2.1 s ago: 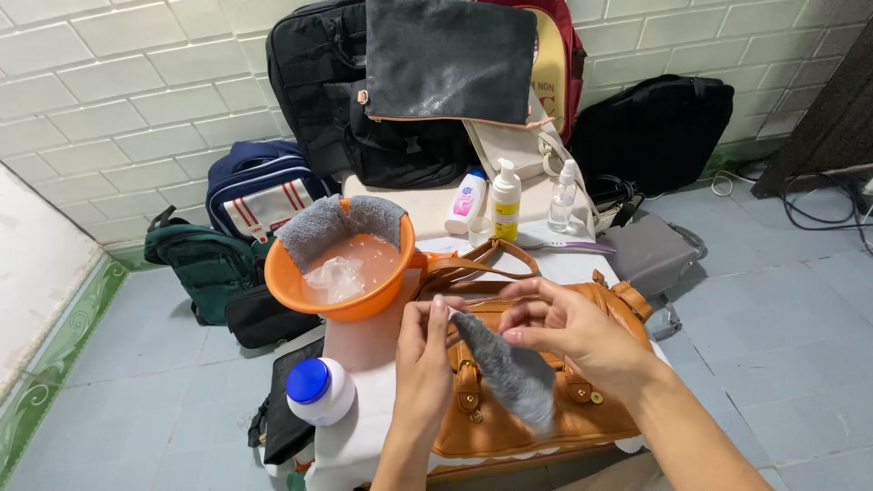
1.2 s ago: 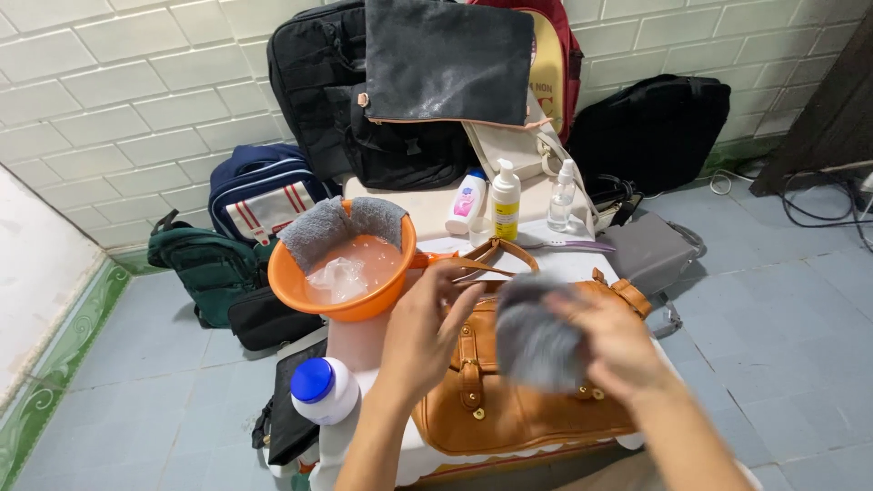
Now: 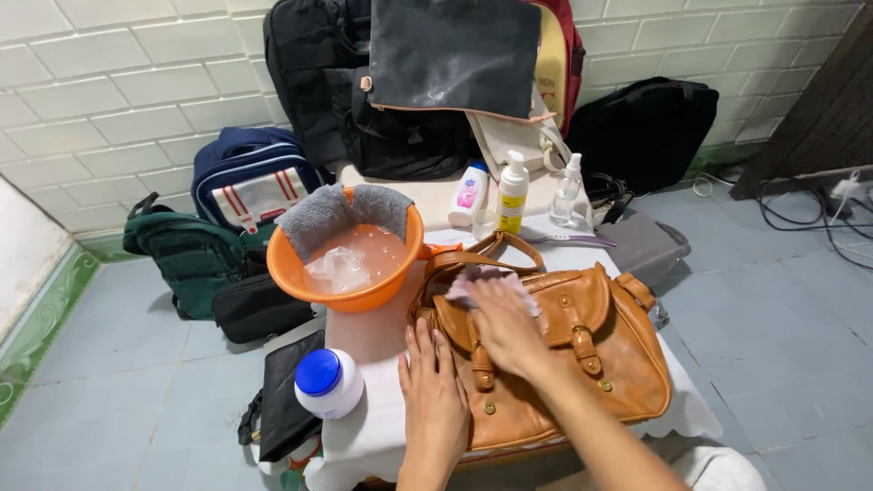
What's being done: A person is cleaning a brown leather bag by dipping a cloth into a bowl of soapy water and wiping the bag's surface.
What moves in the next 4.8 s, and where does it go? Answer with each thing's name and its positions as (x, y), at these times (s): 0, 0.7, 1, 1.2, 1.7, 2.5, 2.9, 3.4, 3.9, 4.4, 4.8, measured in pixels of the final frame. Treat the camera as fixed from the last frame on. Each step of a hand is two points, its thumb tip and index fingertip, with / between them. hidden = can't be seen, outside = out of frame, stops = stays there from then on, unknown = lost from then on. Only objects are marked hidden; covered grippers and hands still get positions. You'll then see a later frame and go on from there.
grey and pink cleaning cloth: (488, 286) (566, 280) (462, 315) (478, 360) (590, 289) (528, 418) (496, 348) (477, 329) (555, 305) (516, 393) (633, 411)
left hand: (452, 377)/(437, 335) (459, 374)/(437, 332) (467, 373)/(445, 344) (474, 388)/(442, 331) (466, 378)/(439, 330) (464, 378)/(434, 331) (464, 375)/(444, 351) (469, 380)/(439, 334) (471, 376)/(439, 330) (465, 370)/(438, 328) (452, 386)/(439, 325)
right hand: (476, 309)/(467, 280) (594, 260)/(578, 247) (461, 344)/(439, 326) (492, 388)/(464, 373) (599, 293)/(595, 274) (555, 403)/(535, 382) (470, 377)/(465, 346) (484, 340)/(481, 329) (570, 306)/(562, 293) (515, 425)/(514, 420) (689, 388)/(662, 369)

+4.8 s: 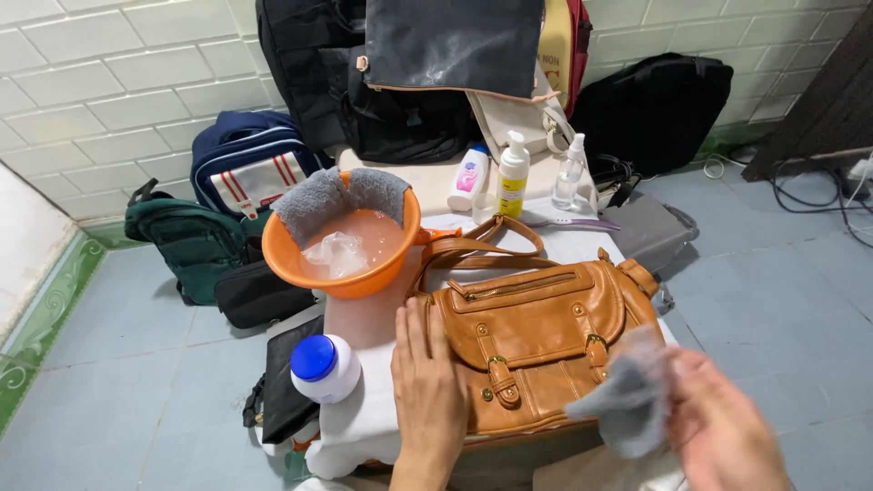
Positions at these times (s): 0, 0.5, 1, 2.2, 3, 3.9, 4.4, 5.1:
grey and pink cleaning cloth: (628, 396) (626, 247) (530, 384) (702, 272) (641, 353) (639, 340) (586, 272) (608, 271)
left hand: (446, 371)/(432, 310) (513, 377)/(512, 351) (472, 315)/(471, 304) (514, 304)/(490, 279) (520, 290)/(488, 289) (521, 290)/(487, 288) (522, 285)/(488, 284) (537, 291)/(514, 271)
right hand: (685, 372)/(658, 353) (605, 268)/(596, 293) (519, 412)/(506, 424) (751, 224)/(748, 250) (647, 303)/(679, 359) (668, 312)/(635, 318) (602, 276)/(589, 260) (588, 300)/(561, 271)

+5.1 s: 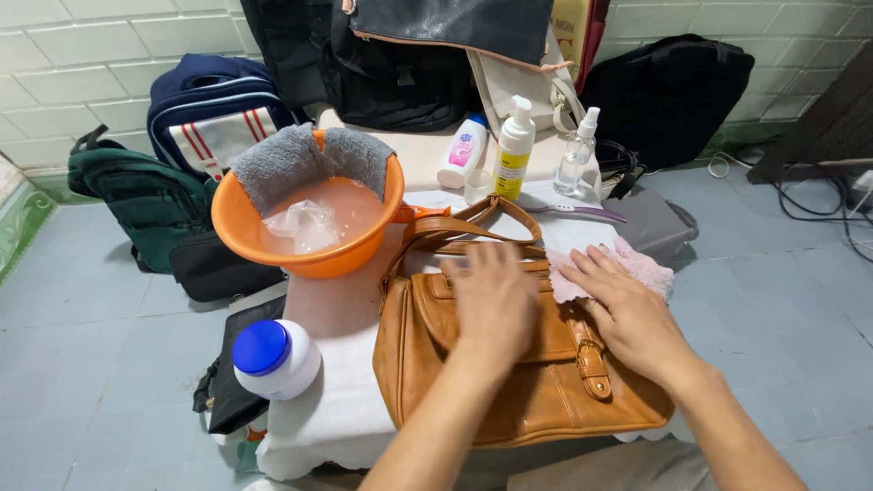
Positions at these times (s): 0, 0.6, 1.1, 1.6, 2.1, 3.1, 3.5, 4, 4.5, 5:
grey and pink cleaning cloth: (614, 270) (660, 353) (619, 279) (602, 265) (628, 398) (695, 291) (616, 349) (744, 236) (592, 337) (750, 223)
left hand: (531, 285)/(508, 262) (567, 270)/(528, 266) (557, 264)/(525, 271) (555, 271)/(532, 272) (553, 265)/(527, 264) (594, 279)/(573, 287) (577, 267)/(561, 274) (571, 288)/(567, 272) (565, 285)/(566, 273) (562, 281)/(558, 264)
right hand: (588, 301)/(560, 266) (722, 326)/(699, 334) (602, 324)/(587, 288) (590, 291)/(579, 252) (613, 436)/(596, 405) (680, 336)/(666, 335) (584, 401)/(566, 347) (786, 220)/(770, 203) (595, 396)/(566, 346) (672, 258)/(659, 223)

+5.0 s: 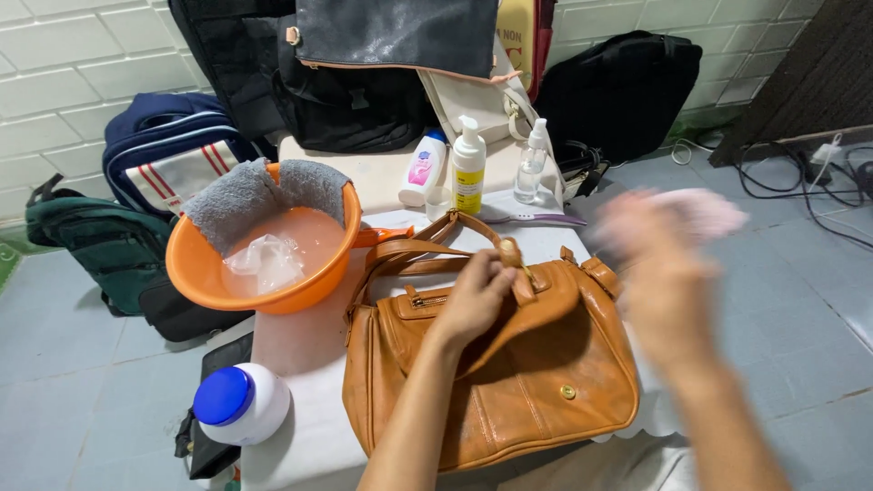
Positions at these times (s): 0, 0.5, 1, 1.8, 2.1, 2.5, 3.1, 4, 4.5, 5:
grey and pink cleaning cloth: (682, 218) (593, 360) (576, 271) (484, 341) (529, 310) (544, 294) (480, 303) (391, 351) (406, 376) (393, 357)
left hand: (518, 289)/(514, 272) (514, 287)/(505, 264) (475, 253)/(468, 241) (461, 211)/(449, 208) (467, 189)/(451, 180) (480, 198)/(488, 171) (376, 366)/(367, 306) (365, 364)/(342, 325) (365, 367)/(343, 327) (368, 352)/(342, 327)
right hand: (616, 258)/(601, 224) (714, 294)/(696, 278) (583, 286)/(562, 275) (487, 402)/(454, 363) (520, 368)/(521, 351) (522, 340)/(529, 302) (443, 362)/(444, 327) (378, 433)/(373, 383) (389, 467)/(396, 409) (367, 433)/(387, 384)

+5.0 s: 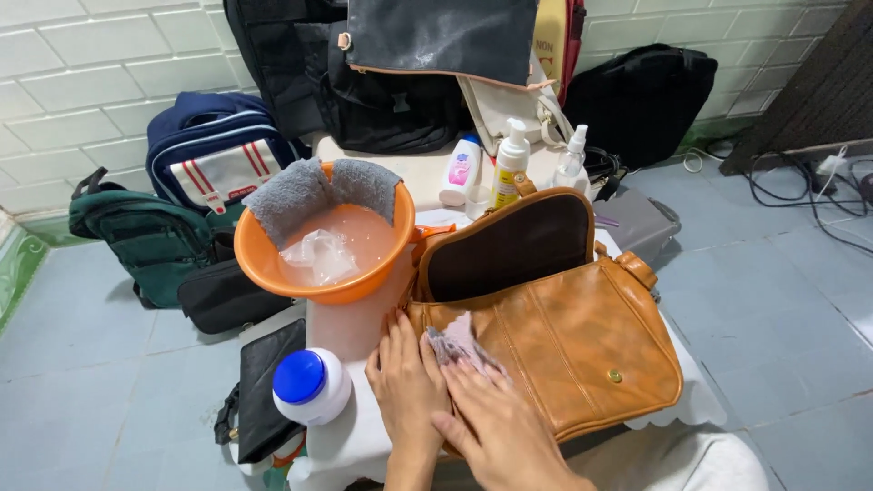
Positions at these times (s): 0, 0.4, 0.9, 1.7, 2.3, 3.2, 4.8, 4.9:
grey and pink cleaning cloth: (460, 346) (561, 375) (591, 327) (546, 352) (597, 382) (660, 352) (524, 427) (546, 445)
left hand: (427, 343)/(401, 318) (427, 343)/(403, 320) (428, 343)/(402, 319) (424, 345)/(398, 322) (434, 348)/(406, 320) (571, 322)/(584, 290) (567, 316)/(577, 287) (563, 315)/(577, 287)
right hand: (437, 417)/(448, 373) (589, 370)/(577, 330) (571, 345)/(596, 297) (544, 370)/(539, 353) (583, 453)/(587, 394) (644, 395)/(632, 354) (508, 476)/(500, 453) (588, 463)/(568, 451)

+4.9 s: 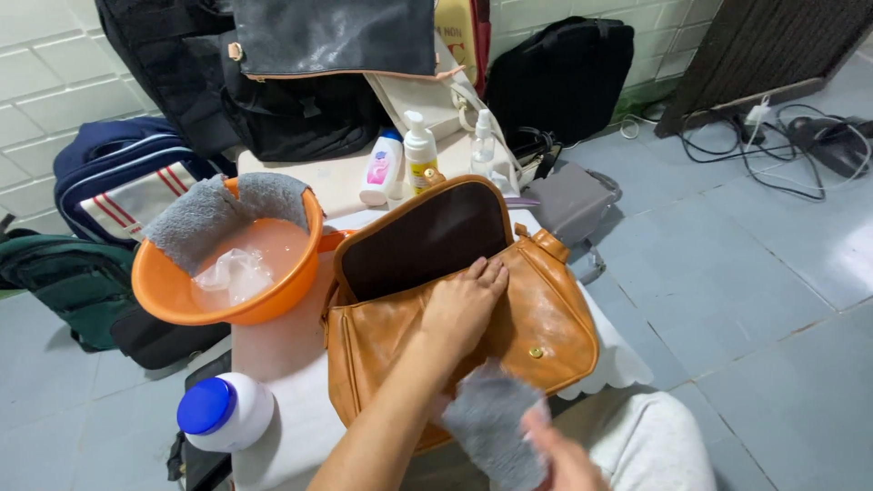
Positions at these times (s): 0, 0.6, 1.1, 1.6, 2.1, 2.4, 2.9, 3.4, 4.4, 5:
grey and pink cleaning cloth: (496, 423) (544, 365) (423, 427) (426, 437) (320, 356) (345, 361) (345, 366) (359, 372) (450, 350) (621, 287)
left hand: (489, 295)/(500, 266) (373, 389)/(363, 344) (362, 386)/(354, 342) (340, 397)/(301, 368) (407, 447)/(364, 424) (404, 445)/(360, 421) (405, 447)/(374, 420) (408, 440)/(379, 423) (408, 381)/(380, 347) (483, 375)/(461, 327)
right hand: (535, 434)/(519, 425) (513, 391)/(522, 375) (402, 480)/(382, 439) (432, 452)/(409, 430) (343, 398)/(307, 369) (367, 407)/(315, 382) (367, 414)/(315, 375) (373, 416)/(330, 379) (481, 376)/(455, 327) (666, 268)/(654, 278)

